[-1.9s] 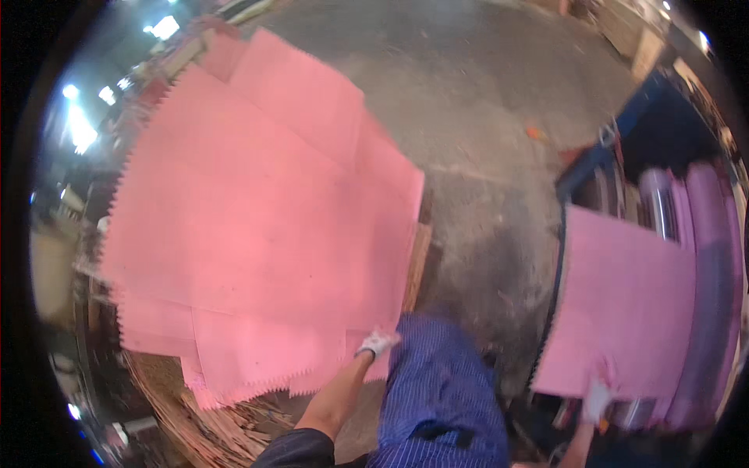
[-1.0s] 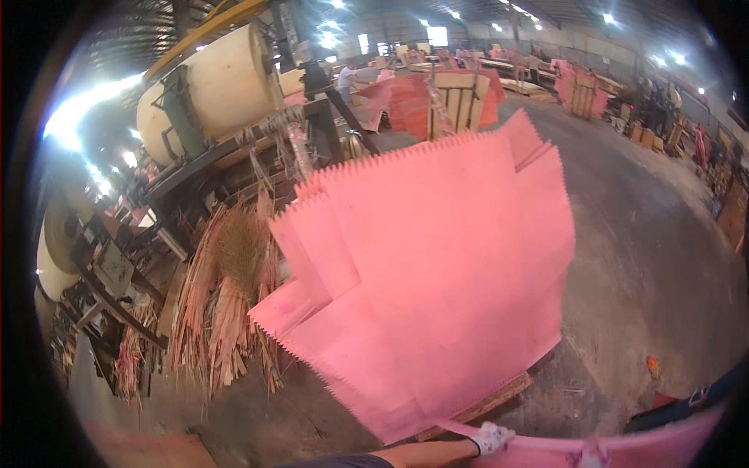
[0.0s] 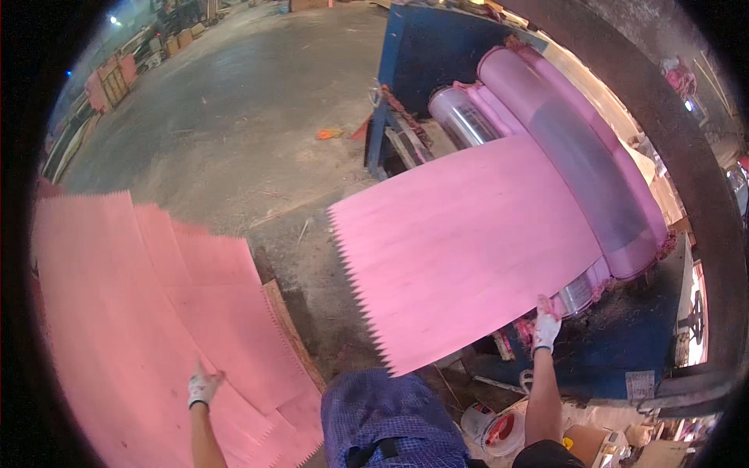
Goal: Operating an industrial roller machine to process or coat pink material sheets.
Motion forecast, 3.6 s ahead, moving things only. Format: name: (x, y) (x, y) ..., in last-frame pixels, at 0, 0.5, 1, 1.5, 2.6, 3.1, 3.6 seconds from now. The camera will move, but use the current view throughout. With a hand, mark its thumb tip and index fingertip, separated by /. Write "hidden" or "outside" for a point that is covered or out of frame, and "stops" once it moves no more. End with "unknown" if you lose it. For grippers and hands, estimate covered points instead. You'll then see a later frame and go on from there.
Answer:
pink serrated veneer sheet: (462, 248) (403, 246) (60, 336) (94, 405) (94, 405) hidden hidden
pink serrated veneer sheet: hidden hidden hidden (416, 214) (299, 221) (114, 361) (99, 323)
left hand: (210, 380)/(184, 362) (358, 357)/(336, 331) (231, 388)/(225, 394) (278, 362)/(267, 367) (254, 356)/(238, 343) (130, 412)/(107, 399) (239, 361)/(220, 335)
right hand: (547, 299)/(538, 292) (490, 297)/(489, 289) (146, 384)/(144, 379) (424, 257)/(416, 255) (235, 286)/(230, 273) (288, 295)/(284, 288) (502, 316)/(501, 306)

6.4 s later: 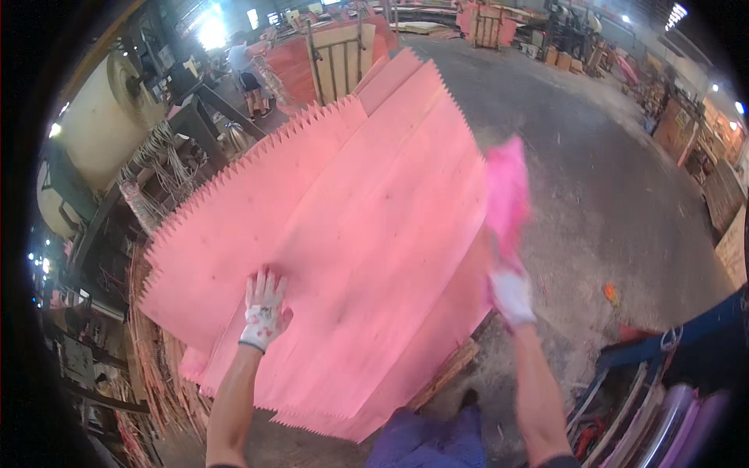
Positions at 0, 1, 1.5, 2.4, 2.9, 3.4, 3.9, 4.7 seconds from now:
pink glue-covered scoop: (506, 197) (512, 140) hidden hidden hidden hidden hidden hidden
left hand: (286, 312)/(282, 277) (304, 313)/(299, 278) (363, 297)/(350, 264) (575, 465)/(594, 449) (502, 414)/(514, 396) (515, 434)/(524, 418) (528, 419)/(535, 401) (516, 393)/(528, 375)
right hand: (487, 284)/(486, 279) (502, 186)/(487, 193) outside unknown

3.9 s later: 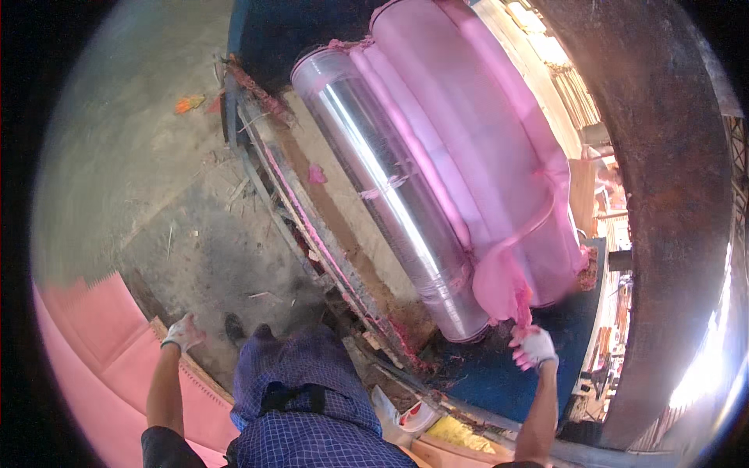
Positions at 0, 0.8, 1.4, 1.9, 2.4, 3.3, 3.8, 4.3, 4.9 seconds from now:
pink glue-covered scoop: (503, 287) (469, 309) (482, 331) (594, 190) (550, 137) (455, 292) (512, 152) (489, 35) (431, 4)
left hand: (203, 336)/(191, 315) (174, 348)/(162, 321) (171, 336)/(164, 321) (192, 316)/(190, 304) (191, 328)/(189, 319) (172, 336)/(159, 316) (237, 312)/(227, 288) (170, 281)/(158, 279) (161, 229)/(154, 227)
right hand: (519, 329)/(515, 346) (434, 343)/(423, 348) (446, 351)/(426, 355) (584, 222)/(581, 229) (548, 179)/(532, 173) (412, 348)/(411, 352) (503, 229)/(501, 227) (481, 56)/(470, 45) (449, 39)/(438, 27)

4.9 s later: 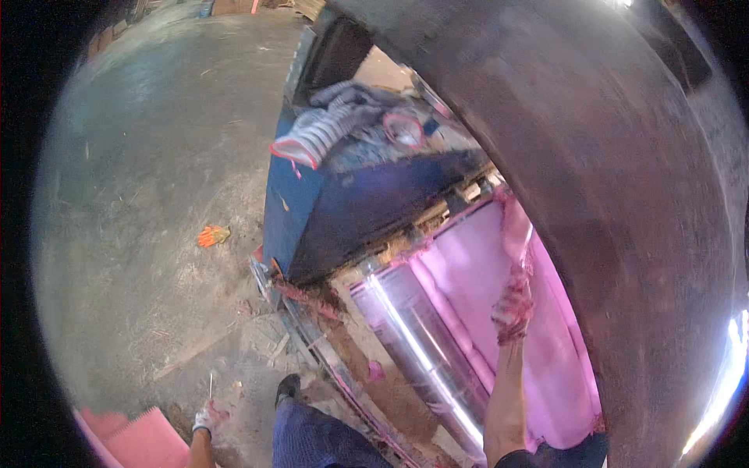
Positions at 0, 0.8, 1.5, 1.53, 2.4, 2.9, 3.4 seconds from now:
pink glue-covered scoop: (516, 232) (536, 451) outside outside (530, 465) (523, 436) (593, 432)
left hand: (226, 413)/(213, 403) outside/(299, 452) outside/(270, 454) outside/(273, 454) outside outside (264, 463)/(250, 441)
right hand: (533, 287)/(525, 276) outside outside outside outside (490, 455)/(484, 454) (587, 453)/(571, 462)

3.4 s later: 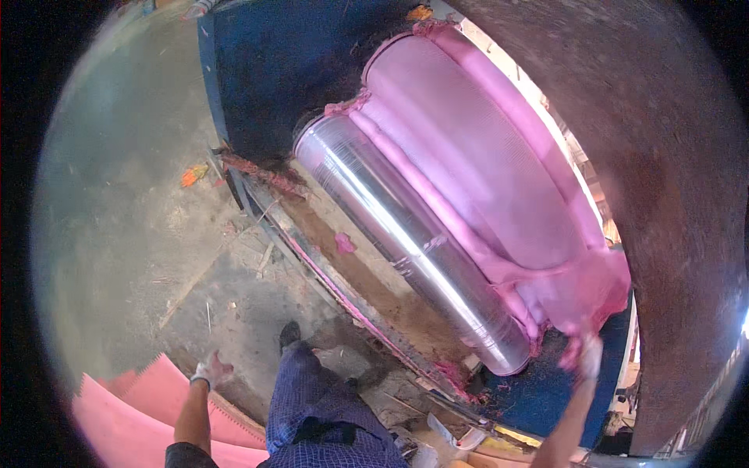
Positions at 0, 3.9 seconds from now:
left hand: (233, 372)/(220, 351) outside
right hand: (588, 320)/(571, 334) outside

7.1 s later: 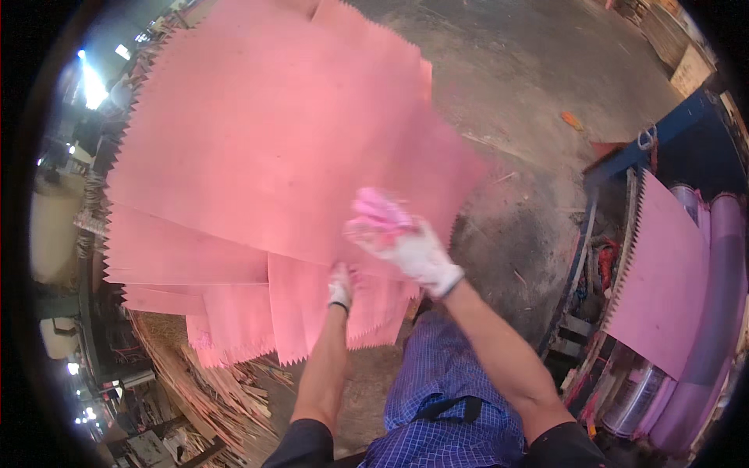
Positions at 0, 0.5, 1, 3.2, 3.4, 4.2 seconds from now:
pink serrated veneer sheet: (281, 140) (394, 144) (394, 144) hidden hidden hidden
pink serrated veneer sheet: (661, 275) (609, 270) (681, 242) (247, 256) stops
pink serrated veneer sheet: hidden hidden hidden (661, 267) (625, 266) (642, 166)
left hand: (363, 263)/(366, 263) (460, 297)/(440, 267) (524, 283)/(520, 255) (402, 264)/(396, 267) (455, 284)/(434, 269) (457, 237)/(454, 226)
right hand: (387, 244)/(374, 221) (631, 375)/(629, 371) (597, 266)/(595, 260) (583, 283)/(585, 266) (632, 369)/(637, 362) (537, 182)/(528, 167)

